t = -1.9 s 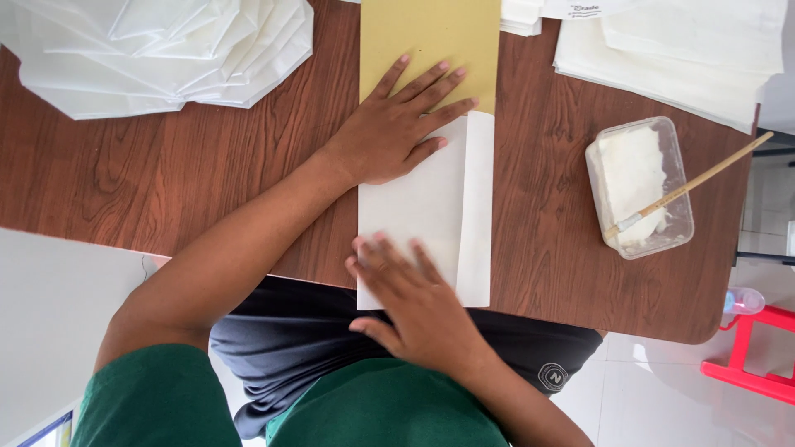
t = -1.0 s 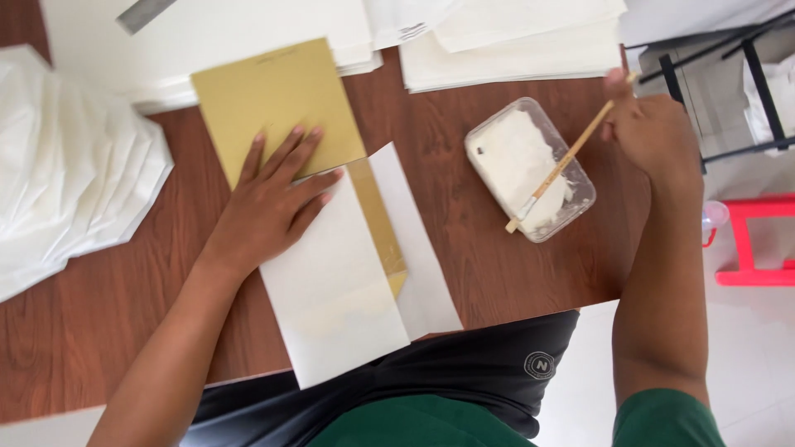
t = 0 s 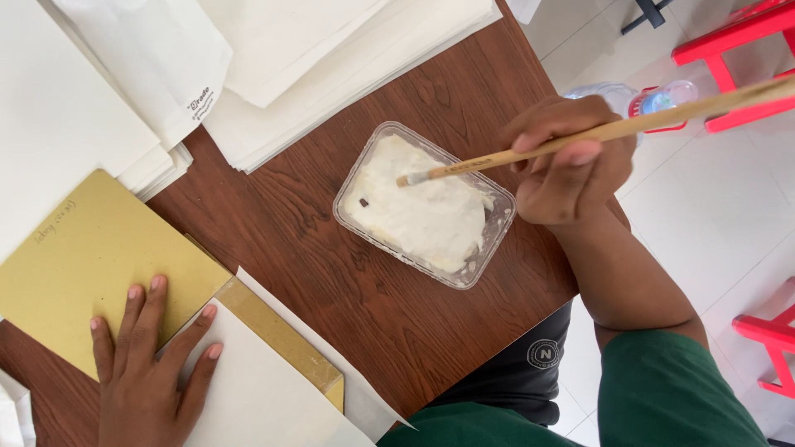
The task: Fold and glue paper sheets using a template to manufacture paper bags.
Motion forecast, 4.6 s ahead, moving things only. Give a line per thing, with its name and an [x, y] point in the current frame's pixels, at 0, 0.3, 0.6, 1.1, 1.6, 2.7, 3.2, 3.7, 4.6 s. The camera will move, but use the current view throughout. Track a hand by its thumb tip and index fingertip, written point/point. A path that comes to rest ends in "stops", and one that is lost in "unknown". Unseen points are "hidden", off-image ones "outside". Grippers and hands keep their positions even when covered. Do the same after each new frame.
long wooden glue brush: [559, 144] [610, 167] [611, 149] [644, 187] [615, 226] [259, 357] outside outside outside
left hand: [210, 349]/[207, 310] [209, 351]/[206, 309] [206, 349]/[204, 309] [208, 351]/[205, 310] [210, 353]/[211, 311] [206, 362]/[207, 336] [272, 391]/[213, 319] [274, 398]/[212, 319] [279, 402]/[207, 314]
right hand: [588, 144]/[529, 139] [608, 163]/[559, 167] [570, 150]/[535, 163] [637, 180]/[579, 175] [672, 209]/[599, 173] [367, 275]/[367, 225] [342, 404]/[344, 364] outside/[310, 400] [297, 386]/[310, 340]

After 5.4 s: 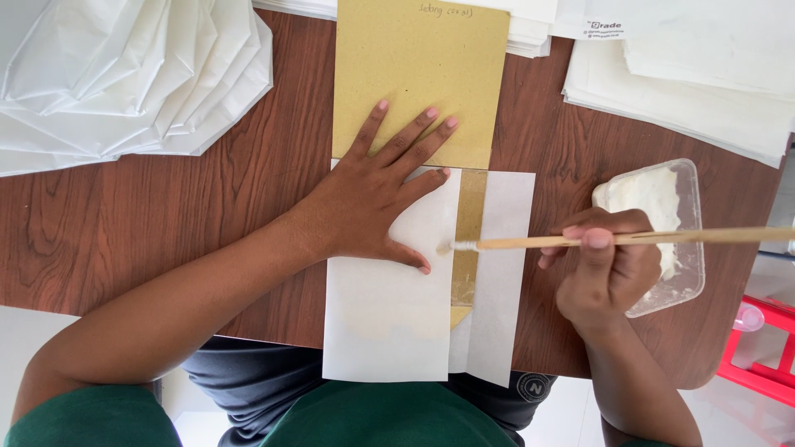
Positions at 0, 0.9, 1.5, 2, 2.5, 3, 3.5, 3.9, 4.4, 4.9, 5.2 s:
long wooden glue brush: [584, 241] [543, 301] [573, 296] [562, 301] [561, 295] [605, 256] [534, 319] [596, 280] [542, 309] [590, 319] [601, 318]
left hand: [433, 280]/[446, 174] [435, 277]/[458, 143] [444, 255]/[460, 146] [440, 244]/[446, 177] [427, 285]/[450, 168] [429, 301]/[446, 161] stops
right hand: [599, 229]/[578, 234] [523, 308]/[527, 277] [577, 320]/[564, 287] [545, 315]/[542, 280] [541, 300]/[538, 273] [588, 251]/[560, 257] [508, 328]/[519, 296] [582, 274]/[562, 276] [514, 315]/[523, 284] [580, 328]/[556, 298] [563, 316]/[538, 305]

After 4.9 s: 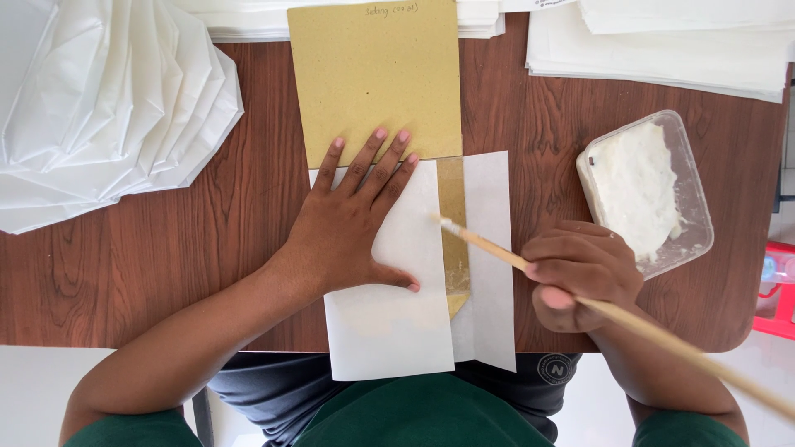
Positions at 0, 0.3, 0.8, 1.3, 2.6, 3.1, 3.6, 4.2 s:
long wooden glue brush: [566, 287] [576, 284] outside outside outside [591, 304] [562, 310] [513, 320]
left hand: [420, 292]/[415, 154] [420, 292]/[415, 153] [403, 254]/[423, 164] [387, 237]/[408, 168] [401, 261]/[404, 194] [420, 314]/[409, 171] stops
right hand: [554, 297]/[535, 271] [533, 287]/[516, 281] outside outside outside [580, 315]/[551, 296] [554, 322]/[532, 315] [511, 368]/[513, 320]

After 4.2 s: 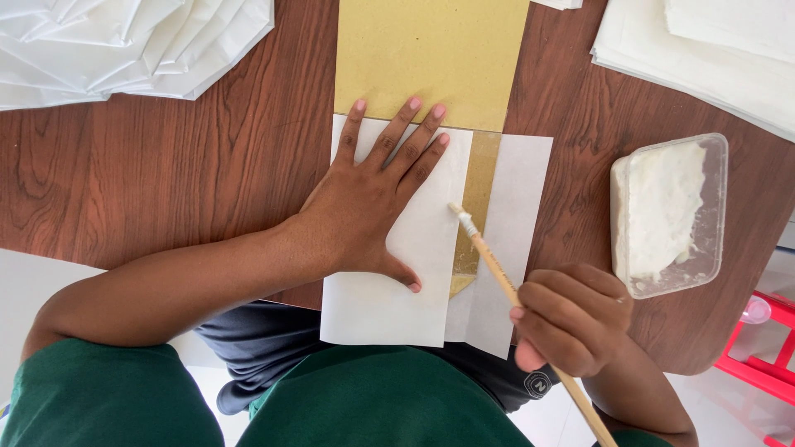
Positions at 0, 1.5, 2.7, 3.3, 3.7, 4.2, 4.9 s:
long wooden glue brush: [529, 318] [571, 286] [549, 329] [573, 297] [578, 333] [563, 324] [604, 295]
right hand: [521, 365]/[526, 317] [558, 290]/[546, 265] [533, 353]/[525, 313] [548, 287]/[541, 268] [553, 338]/[531, 310] [547, 339]/[532, 300] [578, 298]/[546, 295]

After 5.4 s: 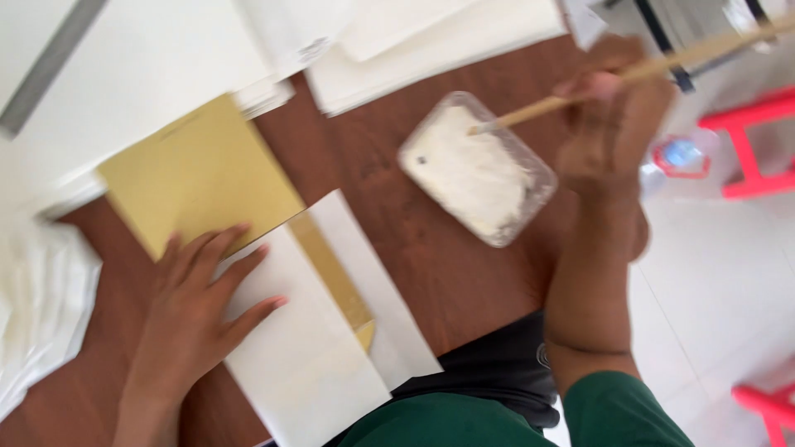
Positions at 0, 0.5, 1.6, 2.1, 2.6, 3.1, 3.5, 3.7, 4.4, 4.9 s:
long wooden glue brush: [602, 83] [606, 65] [603, 72] [589, 95] [465, 230] [392, 406] [399, 302] [381, 379] [388, 373] [410, 348]
left hand: [277, 299]/[261, 255] [246, 277]/[247, 261] [253, 281]/[253, 266] [276, 312]/[253, 273] [342, 362]/[259, 263] [350, 364]/[254, 246] [345, 368]/[255, 245] stops
right hand: [611, 92]/[559, 97] [594, 75]/[564, 103] [589, 59]/[567, 98] [606, 57]/[566, 97] [452, 242]/[435, 235] [379, 439]/[380, 390] [385, 313]/[389, 304] [414, 440]/[402, 382] [377, 398]/[380, 368] [401, 369]/[412, 347]

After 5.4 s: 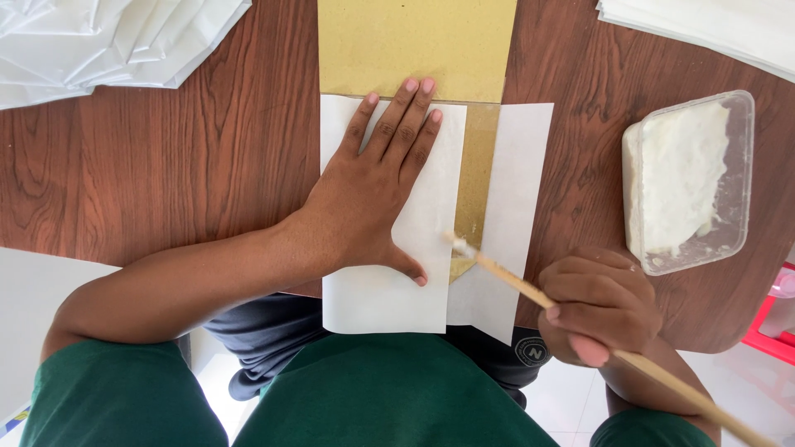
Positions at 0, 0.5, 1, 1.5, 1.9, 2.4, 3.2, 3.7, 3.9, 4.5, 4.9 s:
long wooden glue brush: [578, 320] [568, 308] [570, 302] [599, 235] [696, 261] outside outside outside outside outside [736, 214]
left hand: [427, 282]/[439, 109] [429, 283]/[439, 110] [430, 284]/[440, 108] [431, 287]/[440, 106] [450, 220]/[450, 113] [454, 139]/[446, 129] [307, 247]/[322, 207] [292, 248]/[301, 209] [297, 243]/[310, 206] [394, 274]/[397, 218] [414, 277]/[419, 226]
right hand: [589, 352]/[556, 314] [565, 333]/[543, 299] [568, 329]/[544, 290] [605, 234]/[558, 232] [762, 312]/[742, 274] outside outside outside outside outside [779, 237]/[786, 241]

